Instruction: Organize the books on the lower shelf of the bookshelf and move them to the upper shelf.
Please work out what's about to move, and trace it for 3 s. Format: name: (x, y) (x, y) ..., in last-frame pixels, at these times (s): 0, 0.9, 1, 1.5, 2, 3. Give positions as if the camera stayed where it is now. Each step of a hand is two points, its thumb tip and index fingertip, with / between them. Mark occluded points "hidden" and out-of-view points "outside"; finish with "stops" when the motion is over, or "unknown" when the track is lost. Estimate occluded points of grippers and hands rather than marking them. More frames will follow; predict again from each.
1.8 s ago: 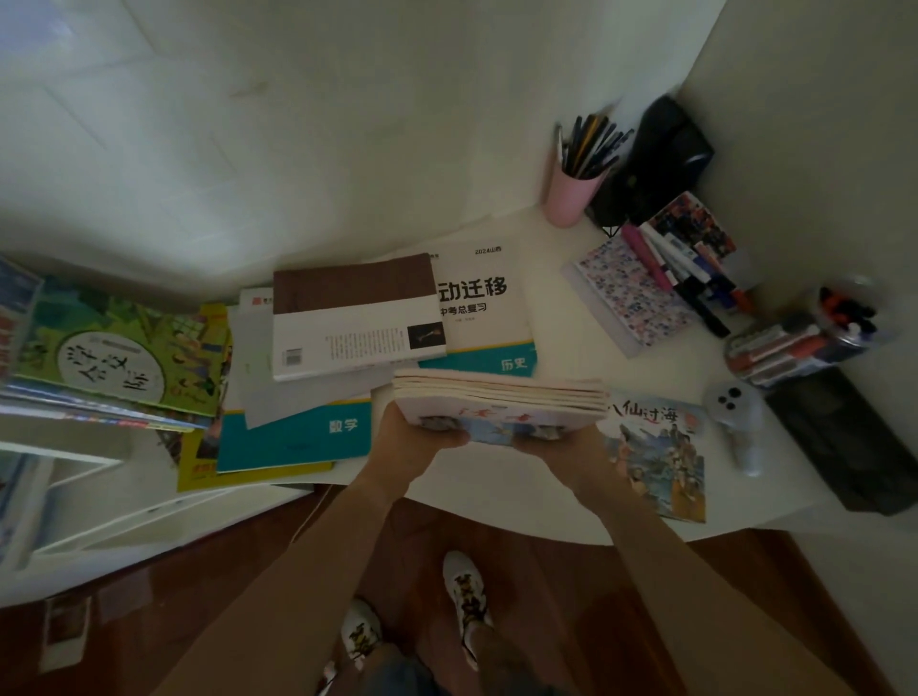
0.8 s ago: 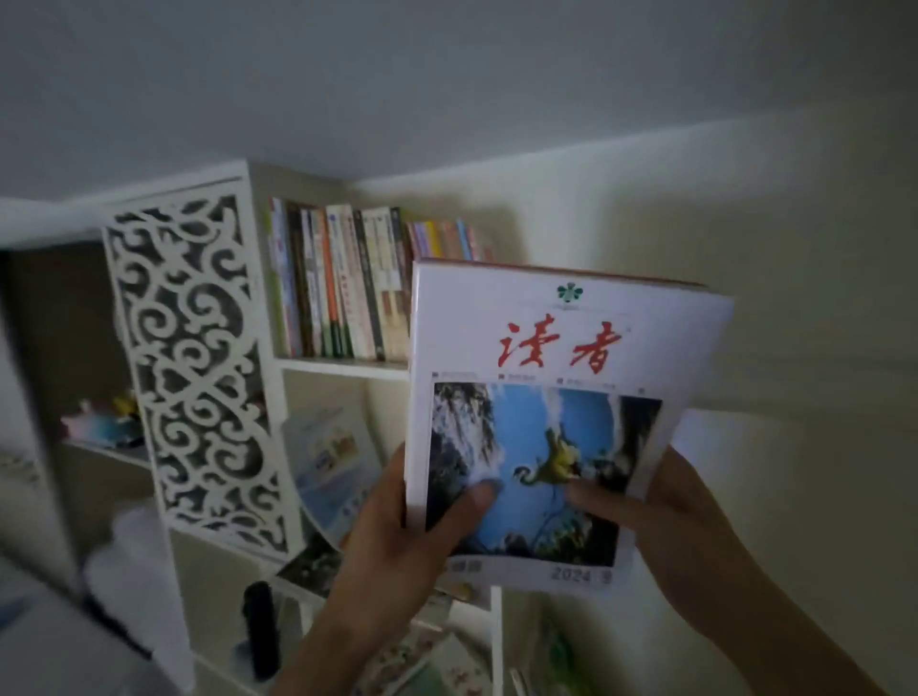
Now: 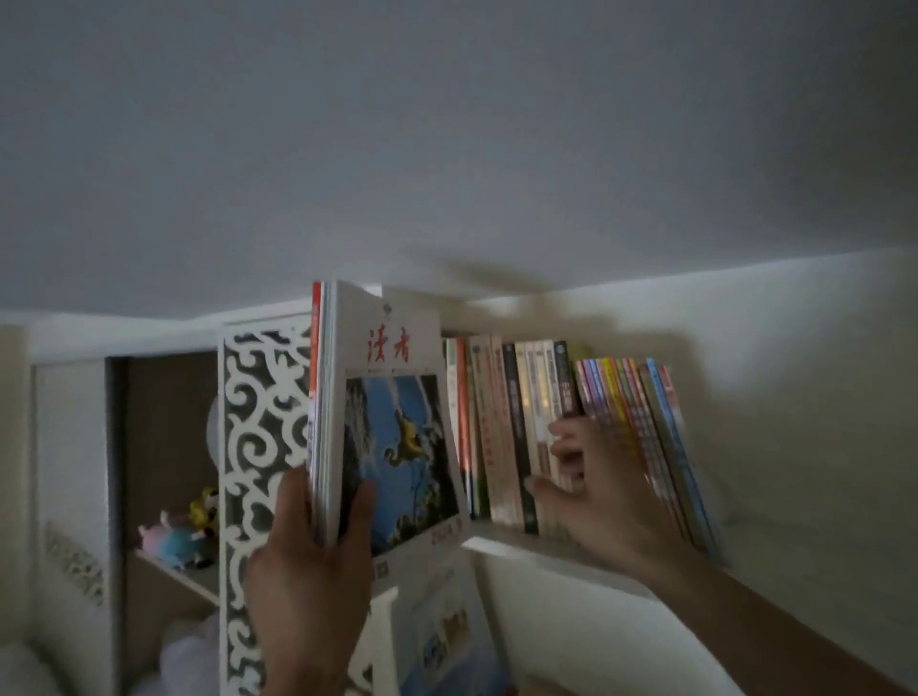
stack of Reader magazines: (384, 431) (343, 430) (346, 423) (352, 413) (353, 418) (358, 400)
row of assorted books: (552, 431) (509, 443) (513, 442) (525, 434) (531, 428) (540, 441)
left hand: (370, 480)/(337, 505) (331, 480)/(295, 500) (337, 476)/(301, 490) (346, 460)/(316, 474) (353, 476)/(322, 472) (346, 474)/(315, 463)
right hand: (525, 479)/(544, 428) (447, 362)/(436, 334) (442, 365)/(424, 338) (439, 366)/(424, 342) (434, 376)/(412, 317) (459, 379)/(429, 337)

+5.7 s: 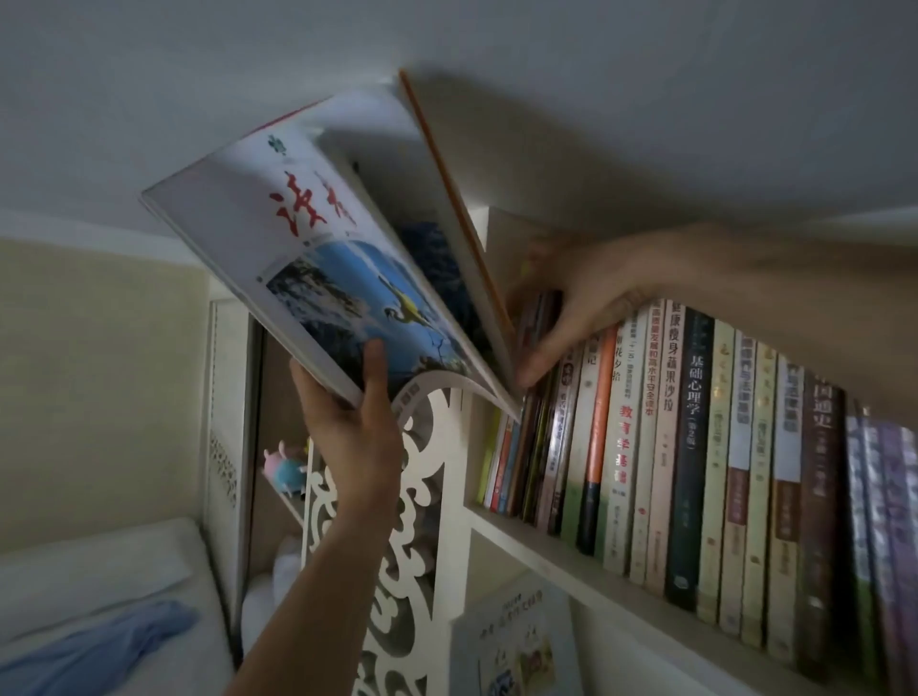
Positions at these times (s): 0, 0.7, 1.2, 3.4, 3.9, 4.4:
stack of Reader magazines: (344, 258) (309, 248) (310, 264) hidden hidden (508, 343)
row of assorted books: (696, 459) (703, 472) (700, 469) hidden hidden (713, 507)
left hand: (374, 338)/(325, 317) (366, 364)/(300, 356) (387, 382)/(343, 377) unknown
right hand: (522, 386)/(496, 334) (478, 315)/(480, 298) (478, 326)/(466, 305) unknown

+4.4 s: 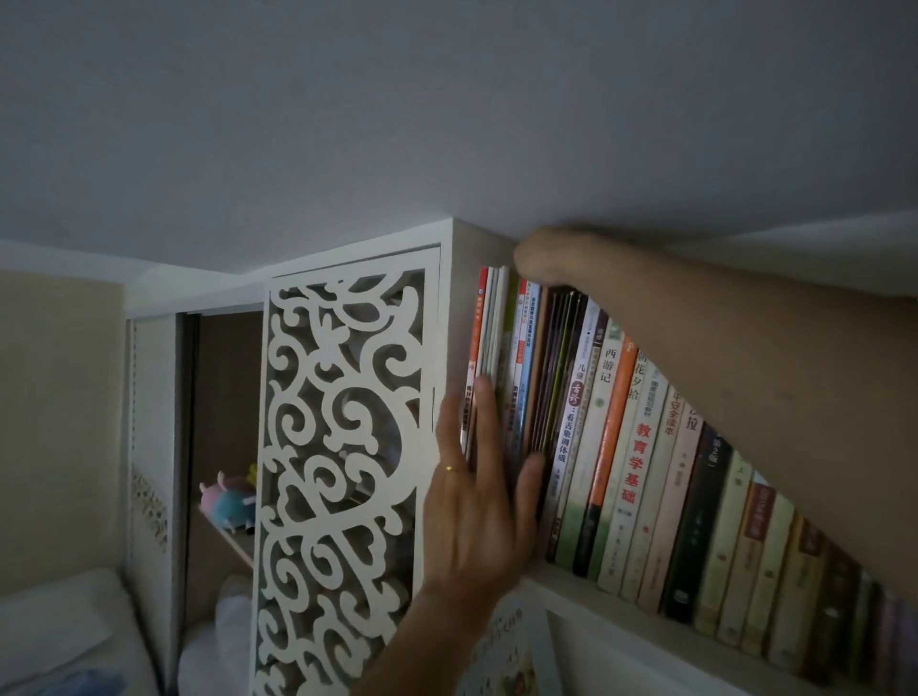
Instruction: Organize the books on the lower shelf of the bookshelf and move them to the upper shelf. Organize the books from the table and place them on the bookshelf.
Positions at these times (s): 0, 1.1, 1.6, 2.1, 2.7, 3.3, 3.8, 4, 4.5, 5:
stack of Reader magazines: (483, 359) (467, 314) (472, 358) (471, 371) (487, 372) (537, 395) (535, 398) (530, 397) (497, 404) (486, 404)
row of assorted books: (688, 509) (722, 417) (732, 444) (741, 461) (716, 449) (838, 479) (838, 483) (844, 486) (752, 470) (747, 472)
left hand: (539, 450)/(513, 394) (558, 442)/(491, 368) (548, 475)/(504, 392) (584, 472)/(484, 389) (601, 450)/(486, 417) (681, 527)/(563, 447) (668, 521)/(553, 453) (607, 479)/(533, 452) (560, 461)/(527, 448) (597, 520)/(487, 449)
right hand: (526, 253)/(535, 277) (439, 323)/(479, 250) (456, 431)/(479, 350) (805, 593)/outside (718, 581)/(887, 404) (864, 630)/outside (883, 642)/outside outside (843, 565)/outside (877, 620)/outside

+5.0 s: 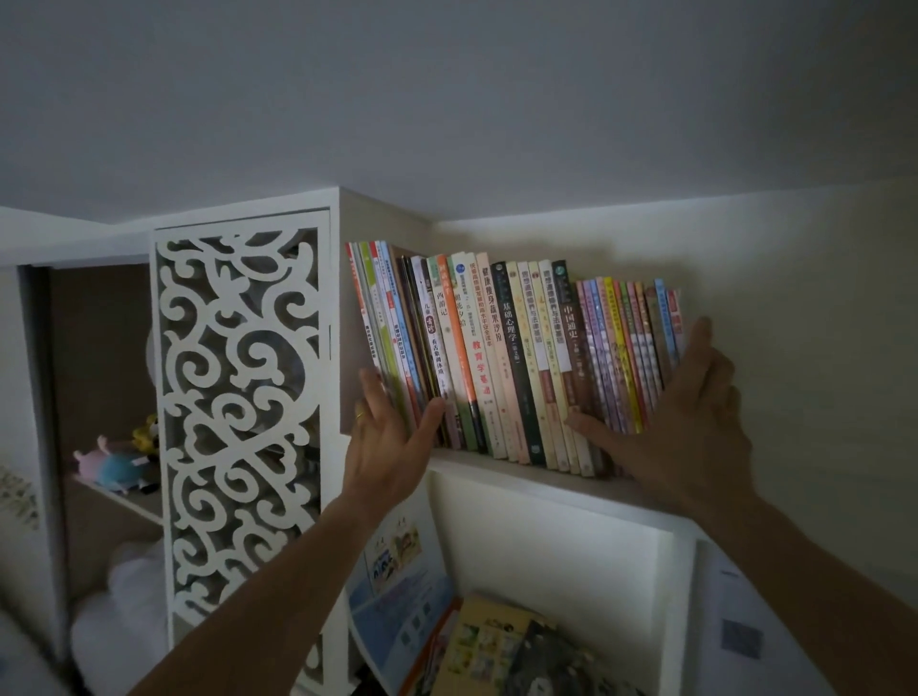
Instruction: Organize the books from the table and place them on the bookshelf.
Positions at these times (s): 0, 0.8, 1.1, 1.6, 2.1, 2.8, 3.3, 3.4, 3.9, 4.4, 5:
stack of Reader magazines: (373, 337) (388, 413) (388, 413) (388, 413) (388, 413) (388, 413) hidden hidden hidden hidden hidden
row of assorted books: (526, 362) (535, 464) (535, 464) (535, 464) (535, 464) (535, 464) hidden hidden hidden hidden hidden
dark Sima Guang picture book: (556, 667) (556, 667) (556, 667) outside (579, 692) outside outside outside hidden hidden hidden
left hand: (443, 400)/(372, 366) (467, 574)/(446, 501) (417, 691)/(399, 648) (449, 689)/(423, 671) (549, 673)/(543, 681) outside outside outside unknown
right hand: (568, 423)/(701, 320) (552, 637)/(572, 551) outside/(558, 686) outside outside outside outside outside unknown

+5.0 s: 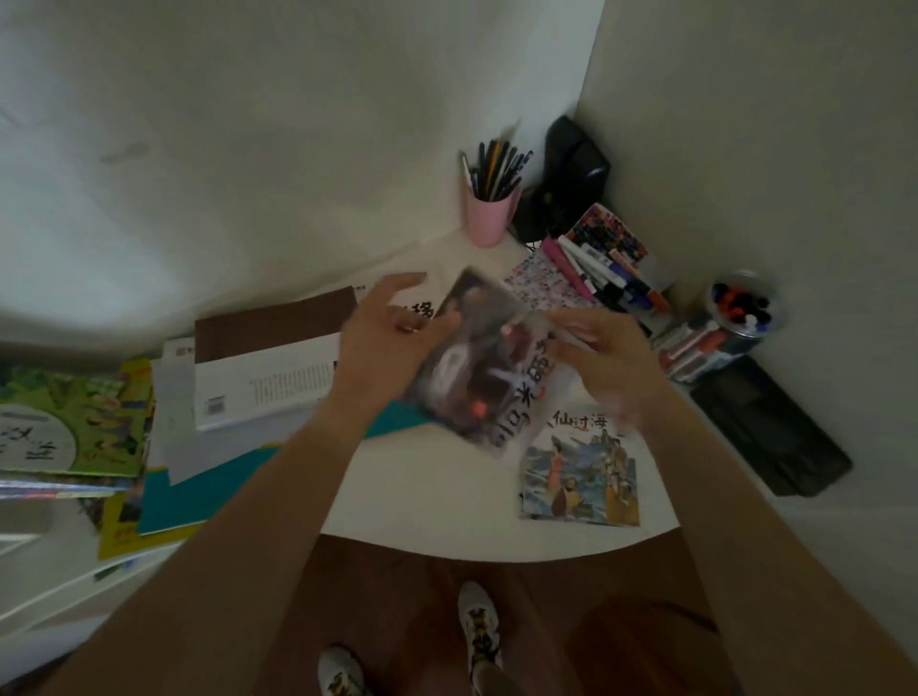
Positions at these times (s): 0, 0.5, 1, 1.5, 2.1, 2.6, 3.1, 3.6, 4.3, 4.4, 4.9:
dark Sima Guang picture book: (491, 366) (585, 459) (580, 456) (553, 451) stops
brown Ancient Chinese textbook: (273, 359) (273, 359) (273, 359) (273, 359) (269, 367) (210, 308) (404, 382) (392, 384) (392, 384) (392, 384) (409, 378)
magazine with bird cover: (215, 449) (215, 449) (215, 449) (215, 449) (215, 449) (215, 449) (234, 390) (154, 352) (249, 441) (251, 439) (274, 412)
white and teal math workbook: (194, 491) (194, 491) (194, 491) (194, 491) (194, 491) (194, 491) (194, 491) (194, 491) (176, 429) (171, 433) (167, 407)
left hand: (458, 317)/(430, 285) (537, 461)/(526, 455) (549, 456)/(545, 457) (314, 422)/(280, 396) (259, 420)/(231, 382) (160, 344)/(156, 320) (311, 433)/(287, 389) (100, 334)/(122, 353) (176, 473)/(153, 471) (193, 457)/(165, 455) (206, 446)/(180, 418)
right hand: (547, 343)/(530, 327) (628, 467)/(630, 461) (615, 479)/(619, 478) (384, 403)/(396, 373) (323, 369)/(337, 362) (247, 304)/(281, 293) (411, 361)/(421, 351) (363, 361)/(385, 341) (293, 432)/(303, 418) (294, 431)/(306, 416) (387, 360)/(428, 357)

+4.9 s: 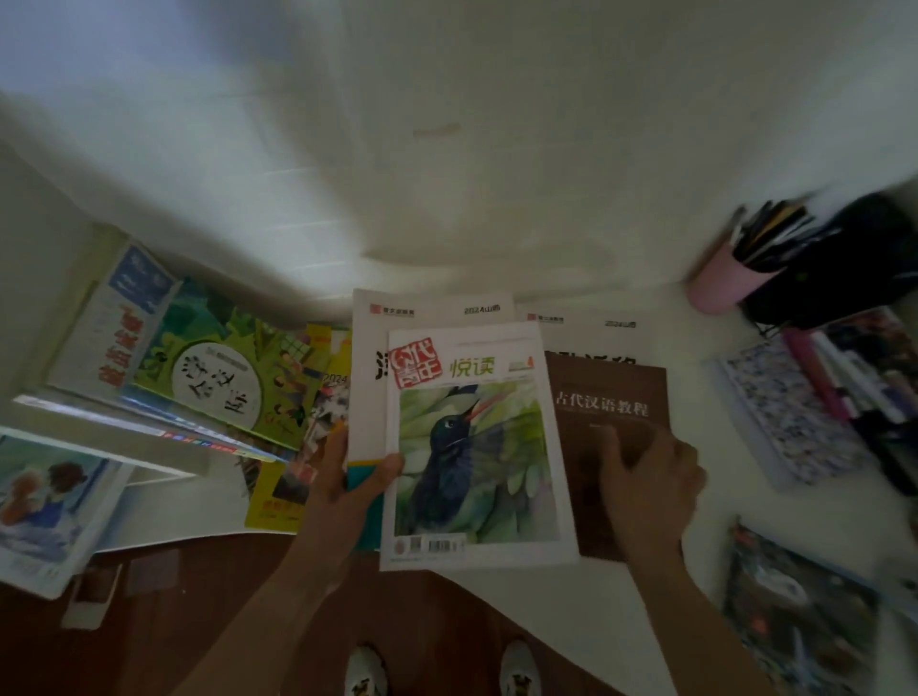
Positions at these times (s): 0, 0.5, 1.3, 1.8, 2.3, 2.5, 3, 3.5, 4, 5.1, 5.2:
brown Ancient Chinese textbook: (614, 452) (669, 456) (910, 474) (674, 452) (677, 464) (696, 470) (685, 553) (675, 572) hidden hidden hidden
magazine with bird cover: (473, 448) (547, 429) (617, 438) (542, 443) (550, 419) (566, 422) (631, 461) (610, 427) hidden hidden hidden
white and teal math workbook: (376, 409) (491, 388) (577, 395) (567, 397) (629, 347) (629, 347) (629, 347) (629, 347) hidden hidden hidden
left hand: (395, 461)/(378, 421) (512, 443)/(484, 404) (592, 438)/(565, 429) (581, 457)/(547, 437) (633, 455)/(585, 451) (627, 482)/(605, 461) (631, 564)/(645, 510) (627, 610)/(600, 541) unknown
right hand: (603, 428)/(642, 435) (647, 471)/(686, 477) outside (712, 454)/(716, 445) (709, 467)/(718, 455) (732, 478)/(737, 461) (700, 578)/(710, 509) (716, 622)/(718, 550) unknown

